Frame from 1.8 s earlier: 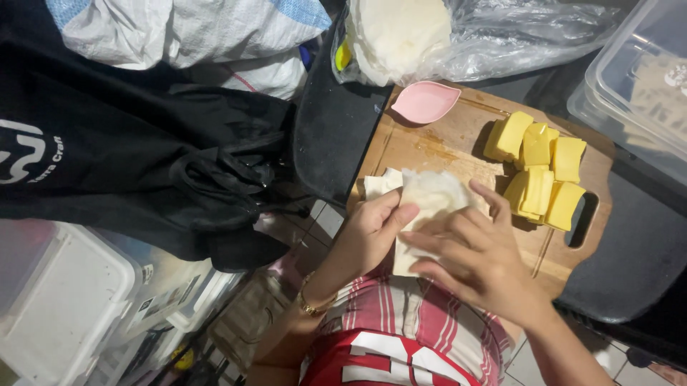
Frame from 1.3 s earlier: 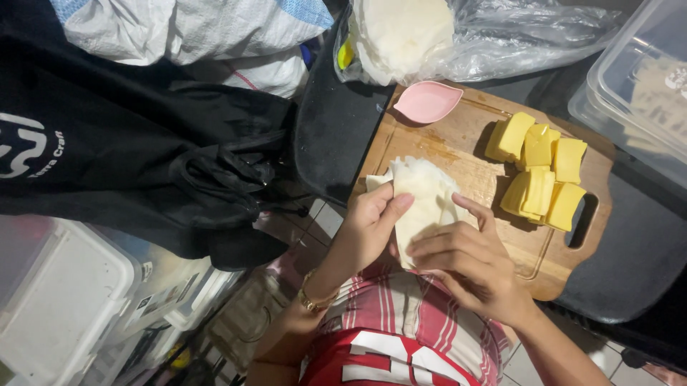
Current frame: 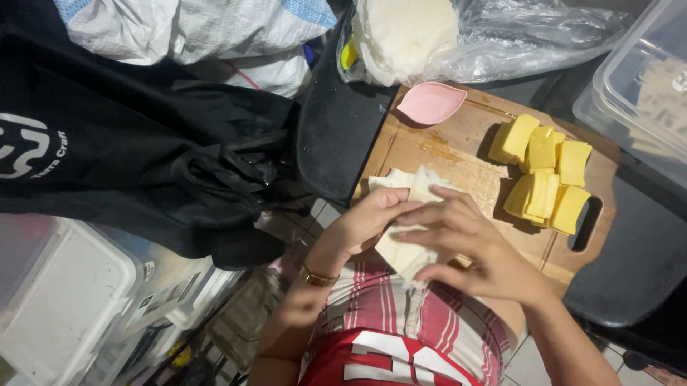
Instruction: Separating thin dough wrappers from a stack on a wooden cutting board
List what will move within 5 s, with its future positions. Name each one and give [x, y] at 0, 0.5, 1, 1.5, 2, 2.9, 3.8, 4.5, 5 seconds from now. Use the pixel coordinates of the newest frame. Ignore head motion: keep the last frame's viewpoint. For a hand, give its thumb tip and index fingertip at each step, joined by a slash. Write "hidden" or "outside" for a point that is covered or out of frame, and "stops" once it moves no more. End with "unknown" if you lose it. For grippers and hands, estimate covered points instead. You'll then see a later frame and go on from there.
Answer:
small stack of wedge-shaped dough wrappers: [410, 241] [445, 184] [436, 207] [437, 205] [435, 208] [441, 185] [478, 192] [443, 186] [399, 165]
left hand: [418, 200]/[427, 207] [421, 210]/[438, 203] [418, 201]/[433, 187] [422, 212]/[425, 196] [406, 203]/[417, 183] [426, 216]/[430, 210] [425, 215]/[445, 192] [411, 196]/[424, 189] [351, 192]/[369, 183]
right hand: [410, 280]/[397, 242] [419, 237]/[417, 235] [423, 262]/[418, 248] [428, 262]/[421, 251] [491, 269]/[470, 261] [423, 246]/[429, 229] [421, 250]/[433, 245] [414, 285]/[431, 279] [408, 255]/[422, 248]

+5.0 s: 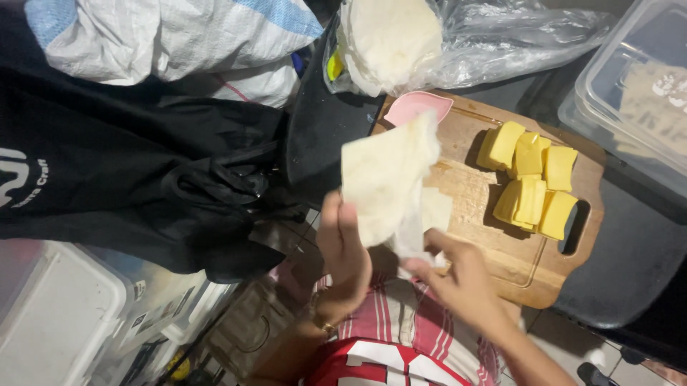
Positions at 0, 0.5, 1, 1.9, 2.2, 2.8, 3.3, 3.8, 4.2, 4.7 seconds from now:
small stack of wedge-shaped dough wrappers: [386, 177] [391, 184] [391, 198] [296, 188] [307, 185] [340, 188] [388, 185] [405, 199] [404, 202] [413, 213]
single thin dough wrapper: [412, 236] [444, 222] [448, 213] [377, 25] [386, 23] [378, 24] hidden hidden hidden hidden
left hand: [338, 207]/[357, 196] [345, 197]/[368, 194] [340, 198]/[358, 200] [249, 199]/[268, 187] [265, 191]/[282, 181] [298, 190]/[316, 182] [382, 236]/[366, 181] [401, 236]/[397, 198] [398, 239]/[399, 204] [405, 255]/[403, 220]
right hand: [399, 266]/[413, 258] [434, 229]/[445, 213] [439, 216]/[439, 199] [382, 24]/outside outside [416, 15]/outside [415, 197]/[440, 154] [426, 230]/[423, 229] [419, 233]/[424, 236] [409, 229]/[422, 210]

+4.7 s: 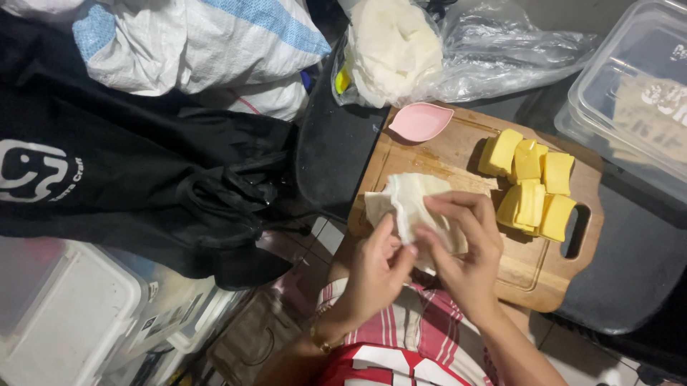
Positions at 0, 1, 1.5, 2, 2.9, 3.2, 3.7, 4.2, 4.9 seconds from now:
small stack of wedge-shaped dough wrappers: [421, 209] [419, 232] [415, 267] [406, 237] [347, 228] [344, 229] [359, 229] [360, 231] [368, 228]
single thin dough wrapper: hidden [475, 215] [449, 236] [499, 185] outside [383, 34] [383, 32] [395, 9] [388, 40]
left hand: [413, 250]/[411, 217] [409, 250]/[414, 251] [418, 239]/[418, 196] [384, 235]/[396, 202] [329, 224]/[333, 202] [325, 224]/[330, 200] [340, 224]/[344, 202] [342, 226]/[347, 206] [347, 222]/[351, 200]
right hand: [417, 223]/[430, 205] [488, 197]/[492, 200] [441, 248]/[420, 231] [527, 173]/[520, 160] outside [409, 51]/[408, 29] [406, 12]/[389, 2] [414, 40]/[422, 2] [379, 165]/[361, 159]

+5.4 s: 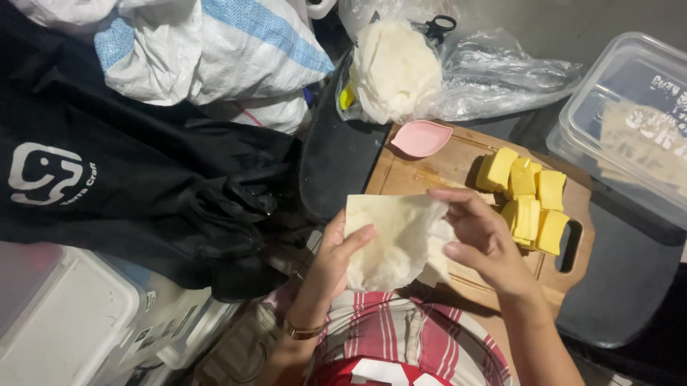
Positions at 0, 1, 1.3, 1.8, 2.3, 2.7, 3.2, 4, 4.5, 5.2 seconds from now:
small stack of wedge-shaped dough wrappers: [392, 236] [403, 227] [413, 236] [406, 240] [412, 230] [407, 240] [405, 203] [397, 238] [387, 235] [364, 232]
single thin dough wrapper: hidden hidden hidden hidden hidden hidden hidden [440, 213] [456, 202] [395, 43]
left hand: [372, 225]/[370, 205] [386, 231]/[376, 237] [399, 246]/[385, 249] [388, 231]/[403, 217] [393, 233]/[414, 223] [375, 232]/[393, 216] [413, 244]/[396, 193] [391, 232]/[405, 222] [358, 219]/[378, 209] [336, 216]/[356, 209]
right hand: [444, 247]/[435, 192] [451, 219]/[446, 205] [410, 236]/[425, 218] [432, 227]/[436, 226] [413, 235]/[429, 217] [438, 216]/[443, 219] [394, 241]/[399, 239] [429, 238]/[432, 201] [472, 179]/[482, 183] [422, 44]/[417, 14]

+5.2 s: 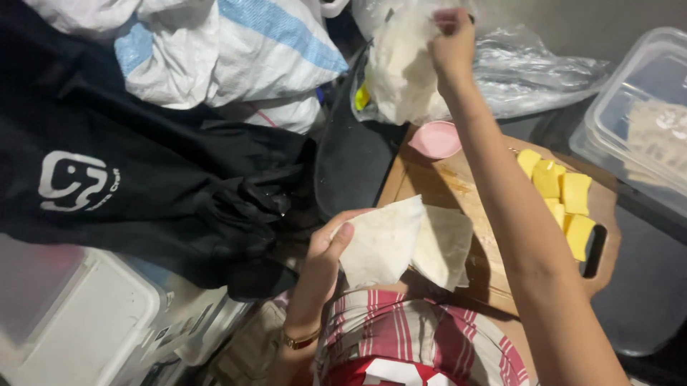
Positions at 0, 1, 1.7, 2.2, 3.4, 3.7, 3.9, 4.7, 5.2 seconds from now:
small stack of wedge-shaped dough wrappers: [381, 241] [441, 230] [458, 247] [462, 258] [450, 272] [457, 265] [449, 256] [443, 253] [438, 255]
left hand: [353, 225]/[373, 217] [427, 238]/[425, 208] [454, 258]/[448, 231] [439, 247]/[440, 248] [459, 260]/[429, 260] [441, 245]/[438, 258] [457, 266]/[435, 236] [427, 237]/[424, 241] [434, 243]/[418, 232]
right hand: [440, 45]/[435, 15] [441, 273]/[437, 269] [455, 259]/[458, 244] [453, 253]/[467, 234] [446, 252]/[448, 254] [455, 248]/[458, 245] [430, 259]/[445, 247] [444, 254]/[454, 238] [447, 255]/[457, 264]

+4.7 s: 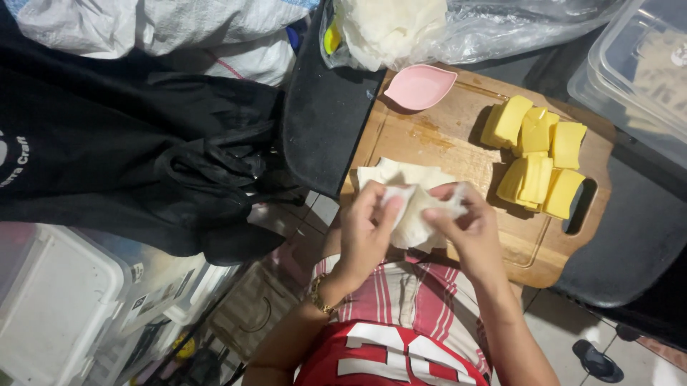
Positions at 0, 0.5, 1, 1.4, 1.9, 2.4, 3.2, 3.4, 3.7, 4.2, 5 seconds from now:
small stack of wedge-shaped dough wrappers: [416, 214] [411, 216] [429, 220] [470, 203] [483, 247] [462, 239] [442, 213] [423, 221] [434, 208] [426, 220] [420, 214]
single thin dough wrapper: hidden hidden [365, 195] [357, 152] [419, 30] outside hidden hidden hidden hidden hidden
left hand: [399, 198]/[396, 202] [407, 204]/[391, 192] [371, 188]/[365, 185] [335, 142]/[331, 129] outside unknown
right hand: [418, 215]/[430, 197] [421, 216]/[432, 225] [467, 219]/[481, 224] [516, 224]/[537, 237] [515, 245]/[532, 256] [474, 233]/[484, 239] [438, 220]/[442, 220] [421, 233]/[445, 205] [436, 218]/[439, 216] [443, 212]/[461, 199] [448, 206]/[459, 205]

